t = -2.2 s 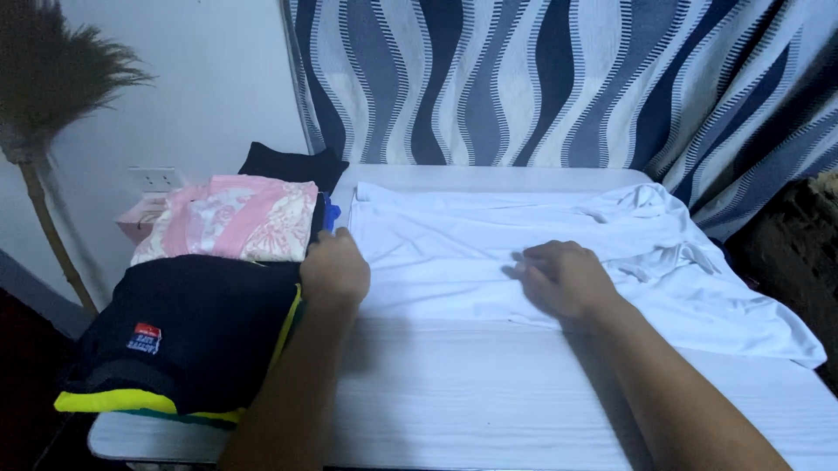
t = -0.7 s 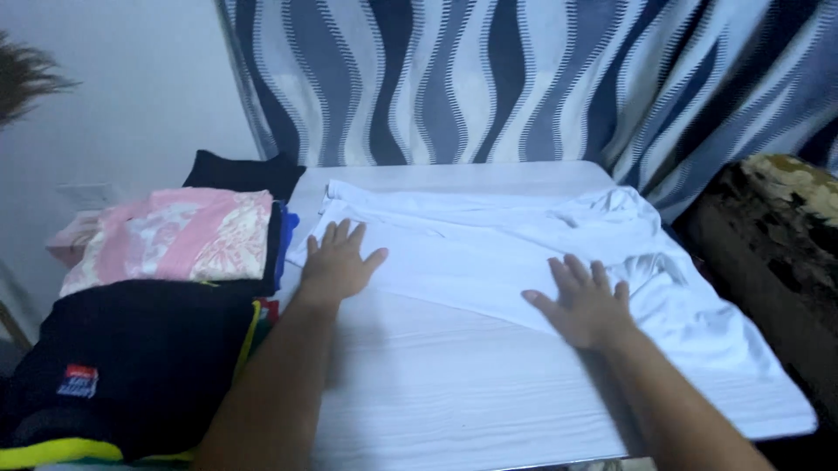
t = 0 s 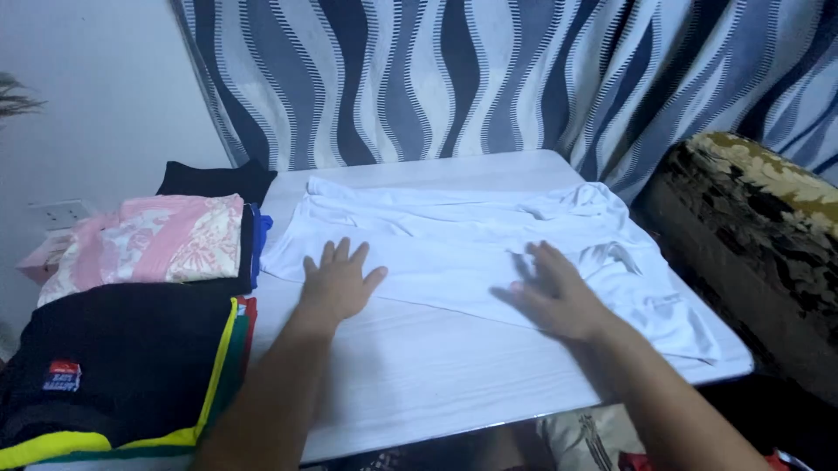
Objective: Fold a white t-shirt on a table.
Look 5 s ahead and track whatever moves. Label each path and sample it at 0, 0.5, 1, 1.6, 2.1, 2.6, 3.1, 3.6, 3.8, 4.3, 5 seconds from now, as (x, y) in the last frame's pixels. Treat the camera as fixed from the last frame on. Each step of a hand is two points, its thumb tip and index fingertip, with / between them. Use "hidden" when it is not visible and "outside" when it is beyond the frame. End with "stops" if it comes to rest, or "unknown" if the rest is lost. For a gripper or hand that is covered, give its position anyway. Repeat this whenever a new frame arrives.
white t-shirt: (484, 258) (484, 258) (502, 254) (528, 254) (511, 250) (477, 249) (496, 241) (476, 250) (477, 247) (490, 253) (474, 269)
left hand: (383, 271)/(363, 244) (394, 256)/(382, 234) (611, 304)/(608, 288) (634, 319)/(635, 290) (579, 268)/(593, 250) (553, 258)/(553, 253) (532, 272)/(540, 271) (531, 266)/(524, 244) (528, 264)/(513, 238) (366, 265)/(340, 238) (335, 255)/(325, 248)
right hand: (518, 291)/(529, 252) (705, 259)/(689, 255) (674, 340)/(691, 320) (725, 338)/(705, 283) (705, 287)/(707, 267) (632, 262)/(632, 253) (682, 318)/(664, 295) (653, 279)/(665, 264) (625, 264)/(658, 255) (549, 292)/(588, 259) (582, 273)/(605, 241)

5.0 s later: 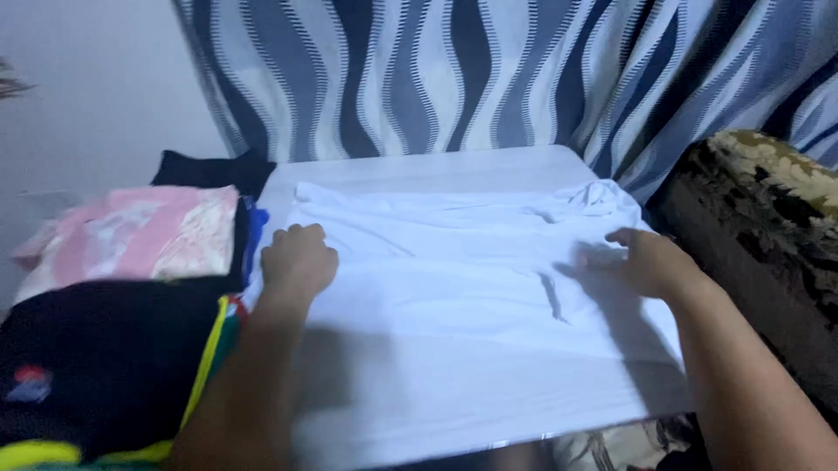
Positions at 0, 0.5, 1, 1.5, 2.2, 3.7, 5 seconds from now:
white t-shirt: (471, 268) (479, 277) (478, 277) (477, 269) (477, 269) (497, 281) (504, 278)
left hand: (327, 251)/(319, 244) (334, 195)/(338, 196) (328, 179)/(330, 177) (315, 171)/(306, 154) (315, 178)/(314, 173) (288, 214)/(297, 205) (382, 247)/(354, 225)
right hand: (586, 274)/(612, 241) (576, 210)/(574, 196) (587, 186)/(582, 178) (595, 162)/(613, 154) (572, 196)/(577, 172) (647, 227)/(641, 222) (603, 315)/(616, 289)

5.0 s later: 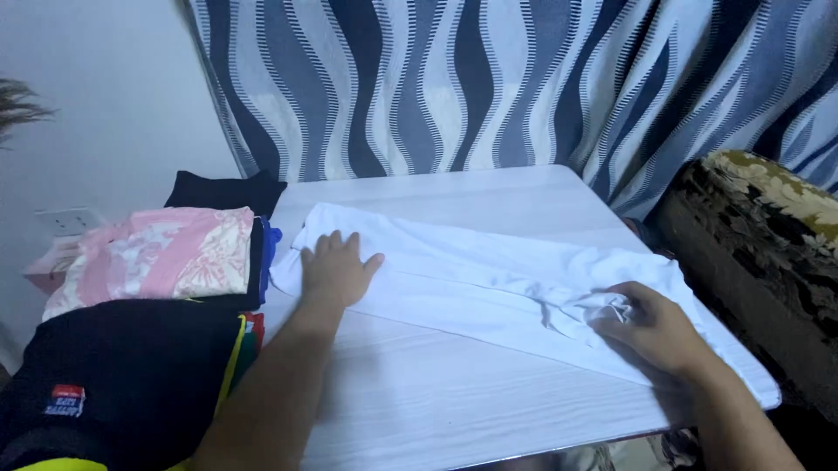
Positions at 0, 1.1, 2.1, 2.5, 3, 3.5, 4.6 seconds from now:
white t-shirt: (498, 288) (469, 272) (470, 269) (471, 270) (469, 271) (468, 269) (460, 272)
left hand: (381, 257)/(354, 237) (557, 307)/(543, 289) (553, 287)/(548, 276) (529, 297)/(536, 286) (539, 296)/(534, 294) (521, 271)/(524, 262) (548, 247)/(557, 242)
right hand: (592, 323)/(604, 298) (609, 314)/(619, 295) (624, 306)/(636, 302) (632, 311)/(634, 278) (601, 340)/(631, 306) (633, 320)/(652, 320) (683, 263)/(694, 253)

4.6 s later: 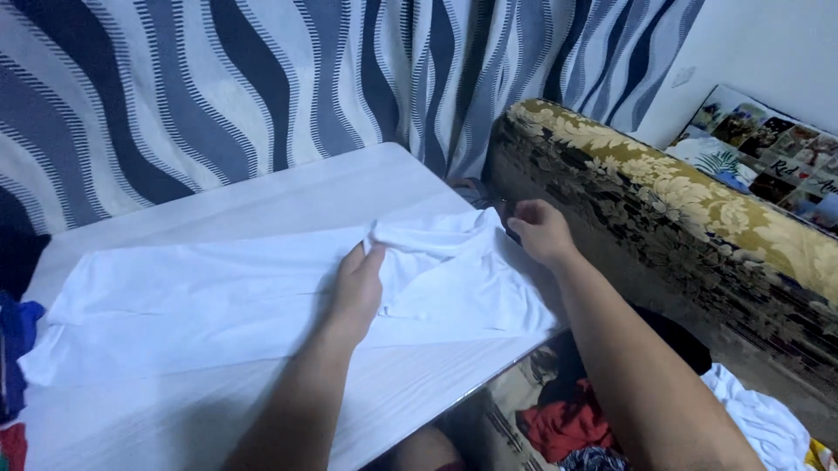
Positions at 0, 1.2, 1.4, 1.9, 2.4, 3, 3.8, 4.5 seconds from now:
left hand: (379, 244)/(392, 233) (365, 283)/(381, 271) (379, 315)/(385, 299) (353, 305)/(368, 299) (356, 301)/(364, 291) (369, 257)/(381, 241) (268, 268)/(256, 243) (152, 329)/(118, 316)
right hand: (512, 220)/(519, 207) (487, 261)/(485, 256) (441, 353)/(452, 325) (458, 354)/(456, 351) (481, 331)/(469, 320) (469, 276)/(450, 234) (366, 295)/(398, 241) (328, 297)/(342, 241)

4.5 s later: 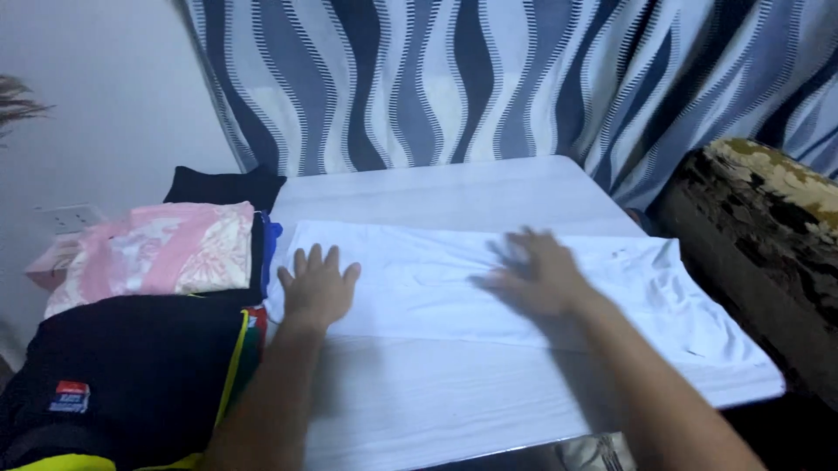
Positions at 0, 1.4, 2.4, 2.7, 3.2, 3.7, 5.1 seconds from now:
white t-shirt: (498, 290) (510, 291) (541, 290) (547, 292) (497, 272) (531, 277) (480, 277)
left hand: (356, 264)/(332, 247) (328, 253)/(314, 235) (398, 264)/(386, 239) (400, 272)/(392, 231) (358, 255)/(362, 232) (489, 221)/(465, 188) (391, 259)/(404, 233)
right hand: (496, 280)/(513, 234) (344, 301)/(355, 250) (441, 278)/(460, 229) (442, 306)/(443, 258) (408, 262)/(418, 221) (507, 202)/(478, 226) (445, 253)/(459, 227)

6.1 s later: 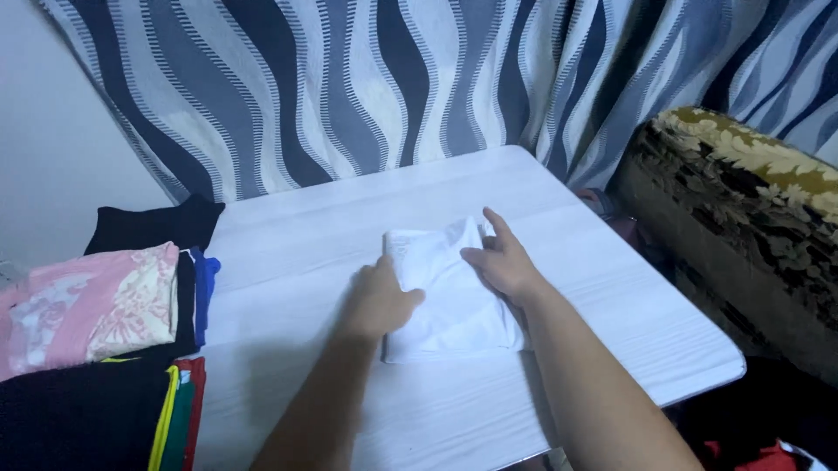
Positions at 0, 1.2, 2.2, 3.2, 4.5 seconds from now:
white t-shirt: (448, 294) (401, 281) (395, 276) (388, 286) (406, 299)
left hand: (416, 293)/(383, 262) (358, 337)/(355, 323) (343, 318)/(344, 309) (306, 321)/(338, 290) (338, 290)/(316, 275)
right hand: (463, 252)/(484, 215) (469, 290)/(458, 269) (448, 270)/(461, 275) (470, 302)/(433, 275) (440, 285)/(458, 278)

